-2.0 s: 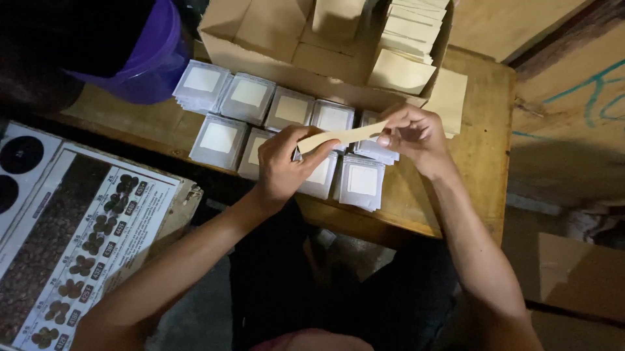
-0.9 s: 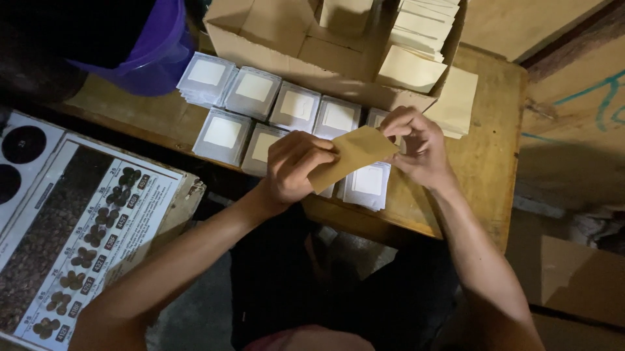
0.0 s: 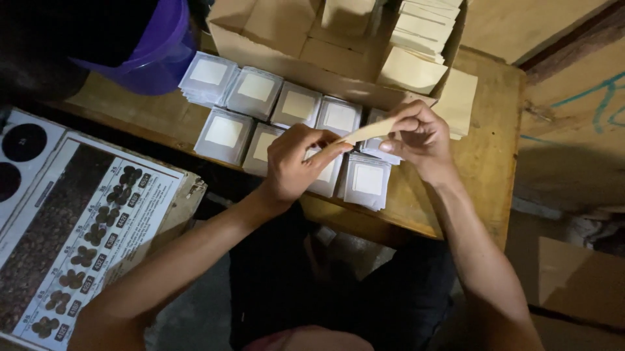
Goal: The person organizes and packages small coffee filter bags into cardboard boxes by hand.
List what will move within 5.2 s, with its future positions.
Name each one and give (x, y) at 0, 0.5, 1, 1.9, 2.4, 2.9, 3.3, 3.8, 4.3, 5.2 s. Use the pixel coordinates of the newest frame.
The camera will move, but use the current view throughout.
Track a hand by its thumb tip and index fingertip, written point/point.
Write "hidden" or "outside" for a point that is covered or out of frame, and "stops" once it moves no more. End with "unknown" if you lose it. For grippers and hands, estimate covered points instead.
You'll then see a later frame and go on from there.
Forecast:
tan paper envelope: (363, 133) (363, 134) (354, 132) (365, 109) (331, 125) (311, 119) (307, 118) (306, 118) (326, 135) (335, 145)
white coffee filter bag: (367, 179) (367, 179) (367, 179) (367, 179) (367, 179) (367, 179) (369, 186) (384, 192) (389, 169) (382, 172)
left hand: (345, 141)/(336, 137) (345, 138)/(335, 128) (322, 121)/(326, 125) (324, 113)/(325, 108) (357, 148)/(297, 77) (323, 127)/(275, 88) (314, 121)/(271, 90) (310, 117)/(271, 88) (327, 118)/(291, 105) (359, 140)/(297, 110)
right hand: (380, 147)/(396, 122) (387, 139)/(387, 140) (384, 123)/(381, 135) (417, 132)/(392, 104) (340, 215)/(343, 146) (379, 193)/(393, 189) (371, 202)/(398, 190) (390, 206)/(391, 202) (383, 178)/(399, 175) (371, 170)/(384, 168)

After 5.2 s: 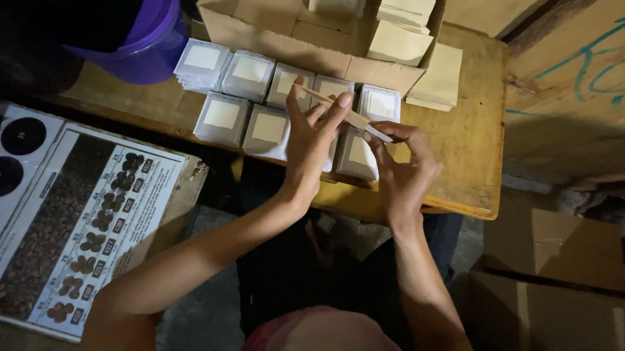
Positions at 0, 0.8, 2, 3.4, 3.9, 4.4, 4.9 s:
tan paper envelope: (332, 105) (339, 111) (372, 132) outside outside outside outside
left hand: (355, 91)/(294, 78) (358, 102)/(305, 88) (374, 118)/(360, 128) outside outside outside outside
right hand: (367, 130)/(380, 126) (363, 148)/(379, 108) (387, 107)/(393, 114) unknown

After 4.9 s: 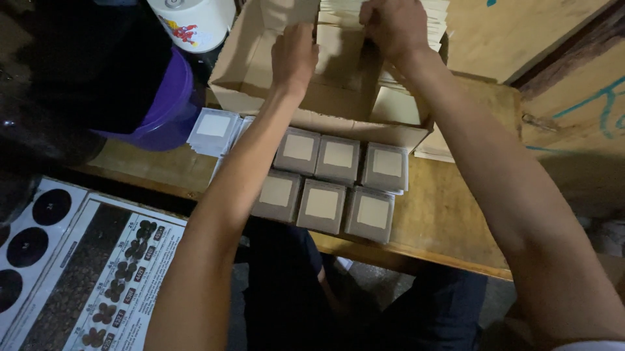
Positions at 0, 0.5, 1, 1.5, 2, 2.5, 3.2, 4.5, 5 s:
tan paper envelope: (341, 51) (337, 63) stops
tan paper envelope: (432, 145) (432, 145) (432, 145) (460, 135) (500, 158) (340, 227) (324, 238) (330, 232) (339, 251)
left hand: (312, 49)/(314, 40) (313, 41)/(316, 27) (332, 66)/(338, 44) (337, 155)/(343, 141) (350, 195)/(350, 177) (332, 208)/(324, 216) (317, 205)/(303, 216) (325, 200)/(307, 208) (333, 217)/(315, 221)
right hand: (371, 29)/(366, 24) (459, 3)/(461, 15) (471, 120)/(486, 126) (470, 129)/(487, 121) (502, 153)/(517, 135) (387, 198)/(395, 190) (396, 199)/(422, 190) (390, 207)/(397, 202) (395, 222)/(385, 210)

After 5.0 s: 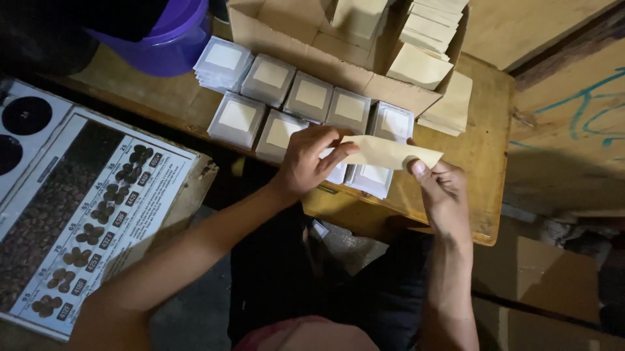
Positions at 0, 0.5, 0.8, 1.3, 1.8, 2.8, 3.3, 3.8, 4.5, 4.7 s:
tan paper envelope: (391, 153) (415, 152) (414, 148) (374, 131) (366, 120) (344, 113) (353, 122) (356, 128) (351, 127) (351, 126)
white coffee filter bag: (373, 175) (373, 175) (373, 175) (373, 175) (373, 175) (389, 177) (425, 170) (404, 167) stops
left hand: (359, 147)/(339, 151) (367, 156)/(366, 142) (368, 151)/(369, 129) (398, 162)/(337, 95) (391, 138)/(331, 85) (363, 120)/(307, 92) (364, 111)/(312, 96) (366, 116)/(319, 109) (364, 119)/(313, 106) (361, 121)/(315, 108)
right hand: (413, 163)/(404, 153) (452, 159)/(436, 148) (449, 157)/(430, 146) (354, 199)/(374, 144) (398, 176)/(408, 155) (385, 190)/(403, 186) (428, 175)/(439, 170) (395, 167)/(414, 168) (398, 161)/(416, 160) (393, 161)/(411, 161)

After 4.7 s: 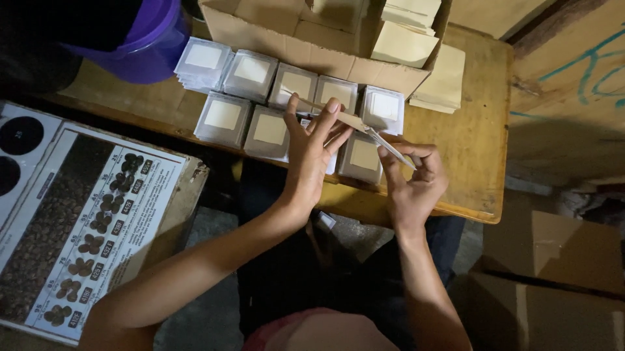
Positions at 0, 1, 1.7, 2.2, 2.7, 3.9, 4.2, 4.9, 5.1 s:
tan paper envelope: (328, 111) (336, 115) (338, 118) (332, 115) (339, 117) (397, 131) (403, 117) (402, 124) (393, 129)
white coffee filter bag: (392, 149) (381, 149) (397, 148) (386, 144) (379, 140) hidden hidden hidden hidden
left hand: (333, 104)/(293, 96) (341, 109)/(294, 97) (350, 112)/(298, 103) (346, 104)/(291, 101) (357, 106)/(295, 99) (363, 134)/(362, 127) (368, 145)/(364, 131) (374, 142)/(373, 124) (378, 135)/(376, 124)
right hand: (375, 144)/(393, 142) (376, 148)/(373, 134) (385, 139)/(393, 134) (378, 144)/(383, 137) (380, 145)/(379, 139) (425, 118)/(438, 105) (437, 101)/(483, 69) (435, 100)/(419, 104) (422, 98)/(421, 93)

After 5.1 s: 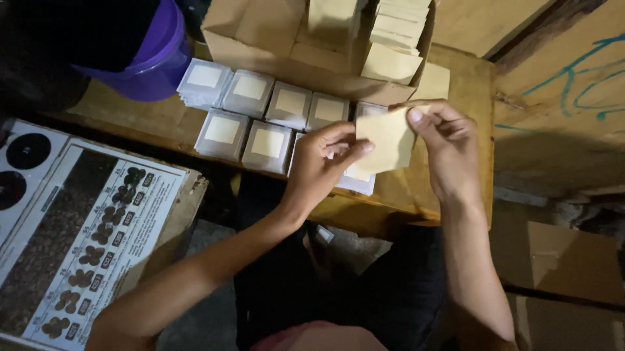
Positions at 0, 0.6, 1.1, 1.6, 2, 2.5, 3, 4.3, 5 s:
tan paper envelope: (385, 140) outside outside (342, 1) (341, 2) outside (340, 7) stops
tan paper envelope: (435, 82) (435, 82) (435, 82) (435, 82) (435, 82) (435, 82) (435, 82) (462, 96) (358, 137)
left hand: (370, 146)/(369, 136) outside outside outside outside outside (328, 2)/outside (366, 124)/(364, 102) (332, 137)/(322, 150)
right hand: (410, 111)/(409, 107) outside outside outside outside outside (506, 29)/(503, 26) (452, 106)/(484, 98) (395, 134)/(403, 121)

